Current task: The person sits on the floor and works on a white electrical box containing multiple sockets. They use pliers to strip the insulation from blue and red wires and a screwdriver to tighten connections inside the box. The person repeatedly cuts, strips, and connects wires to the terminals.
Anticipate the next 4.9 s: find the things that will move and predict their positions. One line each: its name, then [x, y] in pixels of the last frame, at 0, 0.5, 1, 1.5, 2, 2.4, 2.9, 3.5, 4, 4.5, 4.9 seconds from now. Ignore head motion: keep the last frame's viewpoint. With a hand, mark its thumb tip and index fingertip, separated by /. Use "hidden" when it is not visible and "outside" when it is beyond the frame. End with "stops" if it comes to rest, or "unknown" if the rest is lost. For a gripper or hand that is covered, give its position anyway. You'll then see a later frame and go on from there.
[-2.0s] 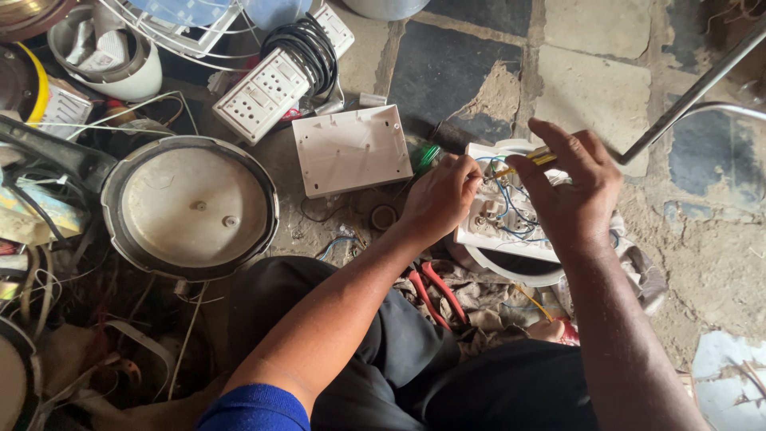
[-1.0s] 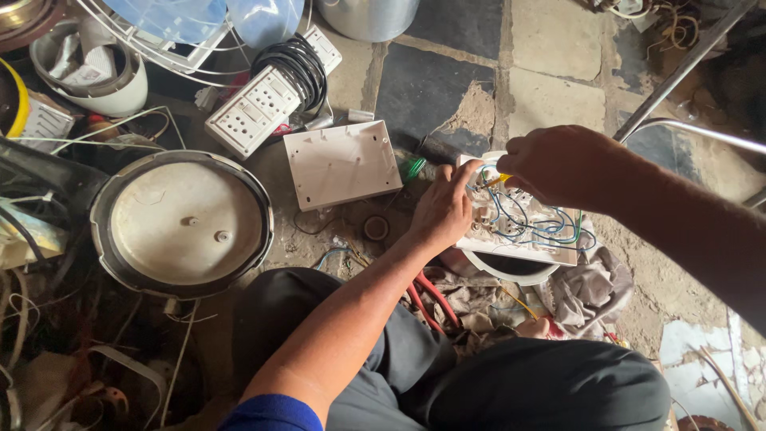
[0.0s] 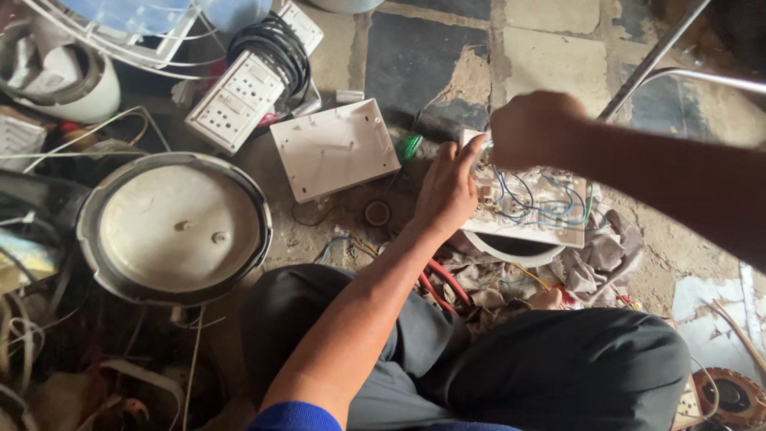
yellow screwdriver: [576, 169] [636, 189] [611, 212] [594, 201] hidden hidden hidden hidden hidden hidden hidden
white wired socket panel: [524, 195] [521, 178] [501, 151] stops
red-handled pliers: [442, 283] [442, 283] [442, 283] [442, 283] [442, 283] [442, 283] [459, 258] [455, 256] [453, 254] [455, 231] outside
short red wire: hidden hidden hidden hidden hidden hidden hidden hidden hidden [129, 397] [126, 378]
beige cloth scrap: hidden hidden hidden hidden outside outside outside [253, 410] outside outside outside
left hand: [467, 174]/[479, 132] [468, 163]/[469, 124] [468, 206]/[464, 183] [464, 320]/[457, 313] [472, 318]/[464, 308] [396, 379]/[400, 369] [127, 382]/[115, 371] [194, 377]/[189, 374] outside [155, 426]/[161, 402] [164, 419]/[166, 388]
right hand: [505, 156]/[523, 157] [635, 188]/[628, 195] [598, 222]/[589, 219] [585, 207]/[574, 210] [504, 212]/[507, 212] [469, 243]/[478, 227] [454, 253]/[458, 225] [443, 261]/[436, 221] [452, 258]/[439, 212] [453, 238]/[452, 211] [312, 395]/[260, 359]

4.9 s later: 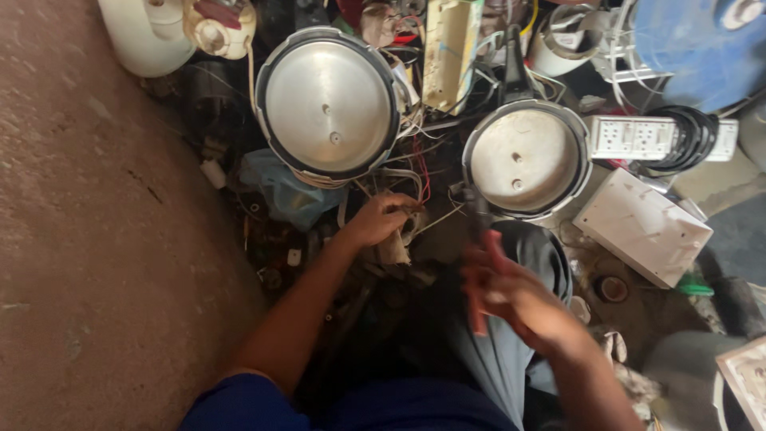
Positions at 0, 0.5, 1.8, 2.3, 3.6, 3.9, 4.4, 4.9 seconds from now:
red-handled pliers: [483, 257] [444, 227] [431, 199] [432, 187] outside outside outside outside
short red wire: [424, 182] [417, 190] [410, 142] hidden [666, 359] [663, 367] outside outside
short red wire: hidden hidden hidden hidden [682, 391] [675, 403] outside [693, 393]
left hand: [403, 215]/[419, 207] [391, 221]/[402, 218] [408, 154]/[405, 160] [403, 164]/[406, 161] [680, 346]/[684, 343] [678, 359]/[681, 358] outside [674, 376]/[682, 375]
right hand: [493, 291]/[480, 249] [447, 253]/[436, 240] [440, 219]/[429, 194] [436, 209]/[430, 188] outside outside outside outside

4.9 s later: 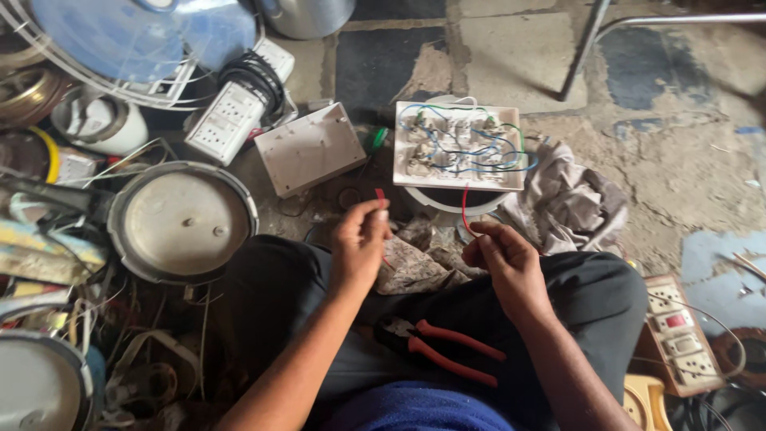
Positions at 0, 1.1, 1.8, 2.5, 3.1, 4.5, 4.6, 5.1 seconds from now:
red-handled pliers: [436, 344] [436, 344] [430, 338] [410, 254] [406, 273] [462, 243] [459, 253] [479, 279]
short red wire: [466, 215] [408, 235] [382, 207] [373, 215] [380, 225] hidden hidden [388, 279]
short red wire: [382, 221] [421, 267] stops
left hand: [383, 215]/[386, 207] [393, 199]/[391, 181] [377, 216]/[375, 209] [370, 223]/[366, 222] [369, 227]/[372, 224] [441, 217]/[435, 217] [439, 221]/[431, 222] [400, 240]/[408, 250]
right hand: [483, 240]/[472, 230] [433, 251]/[436, 245] [438, 354]/[435, 324] [409, 297]/[391, 257] [412, 302]/[392, 275] [462, 279]/[457, 269] [457, 292]/[452, 285] [480, 325]/[464, 297]

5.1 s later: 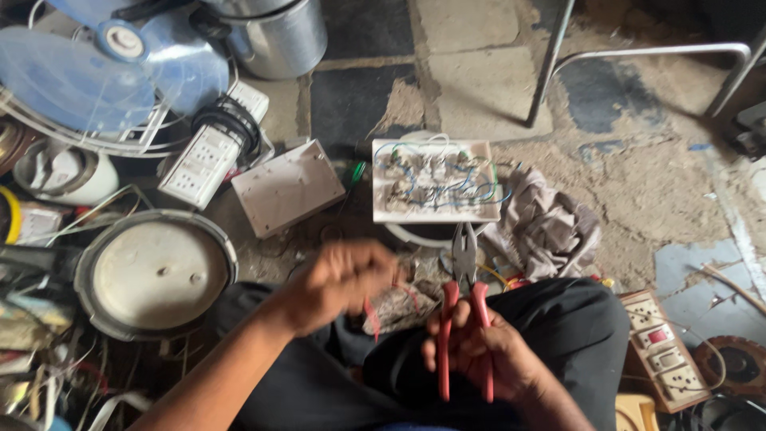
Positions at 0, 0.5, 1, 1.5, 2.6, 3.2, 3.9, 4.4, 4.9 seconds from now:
red-handled pliers: [464, 302] [464, 240] [486, 231] [460, 249] [471, 262] [462, 280] [523, 198] [507, 188] [507, 188]
short red wire: [373, 314] [407, 257] [416, 233] [437, 203] hidden hidden [397, 215] [419, 156] [430, 189]
left hand: [382, 273]/[391, 281] [389, 217]/[398, 199] [445, 270]/[452, 251] [438, 210]/[430, 208] [446, 234]/[443, 234] [432, 257]/[421, 266] [402, 173]/[407, 175] [417, 161]/[431, 152] [436, 187]/[431, 176]
right hand: [470, 351]/[452, 322] [433, 262]/[432, 254] [466, 253]/[473, 252] [449, 284]/[440, 248] [470, 297]/[459, 287] [462, 333]/[455, 325] [518, 222]/[531, 217] [476, 199]/[483, 176] [465, 191]/[468, 196]

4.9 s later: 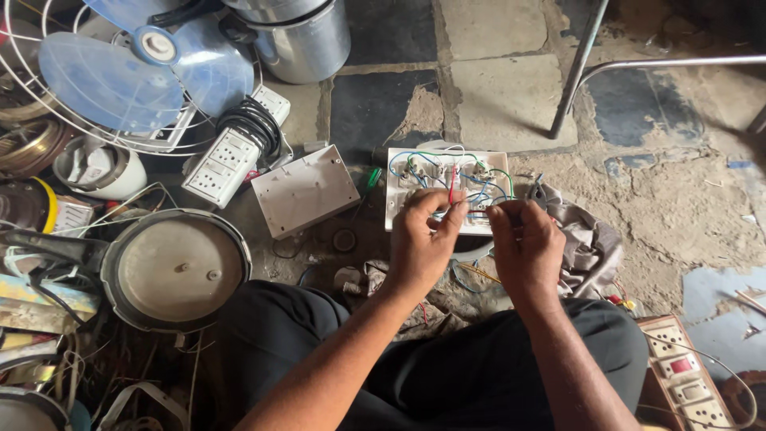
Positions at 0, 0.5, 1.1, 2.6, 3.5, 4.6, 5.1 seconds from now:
short red wire: [460, 204] [465, 208] [457, 220] [456, 219] [458, 220] [476, 203] [432, 190]
left hand: [466, 203]/[461, 191] [464, 209]/[467, 206] [467, 235]/[471, 229] [448, 248]/[455, 233] [459, 249]/[455, 222] [466, 206]/[467, 202] [427, 191]/[428, 186]
right hand: [495, 208]/[498, 213] [519, 206]/[485, 204] [496, 233]/[487, 235] [480, 257]/[473, 266] [488, 246]/[479, 252] [491, 203]/[490, 200] [431, 332]/[431, 313]

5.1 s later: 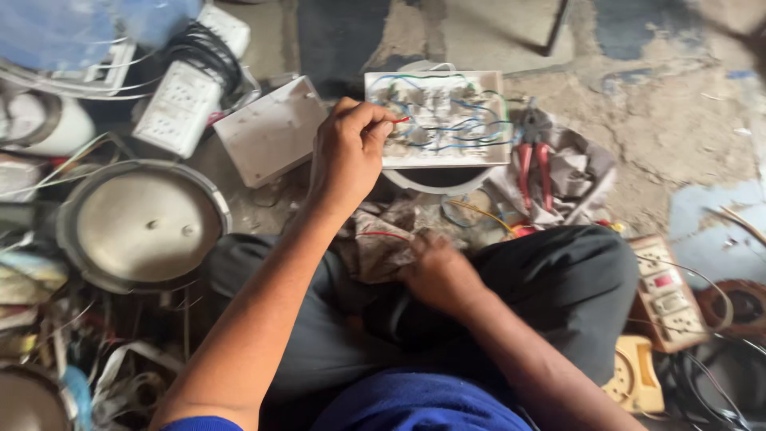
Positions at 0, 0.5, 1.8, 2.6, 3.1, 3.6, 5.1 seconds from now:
short red wire: [396, 121] [365, 110] [323, 176] [196, 224] [206, 178] [179, 234] [422, 106]
stained brownish rag: [389, 239] [381, 242] [405, 238] [405, 238] [405, 238] [378, 210] [286, 119]
left hand: [391, 122]/[391, 117] [353, 115]/[353, 110] [334, 150]/[326, 150] [199, 205]/[191, 206] [197, 150]/[193, 149] [170, 208]/[170, 199] [420, 112]/[412, 110]
right hand: [409, 272]/[407, 254] [400, 288]/[392, 266] [644, 238]/[645, 227] [599, 219]/[599, 202] [493, 179]/[487, 162] [398, 213]/[395, 203] [581, 127]/[584, 107]

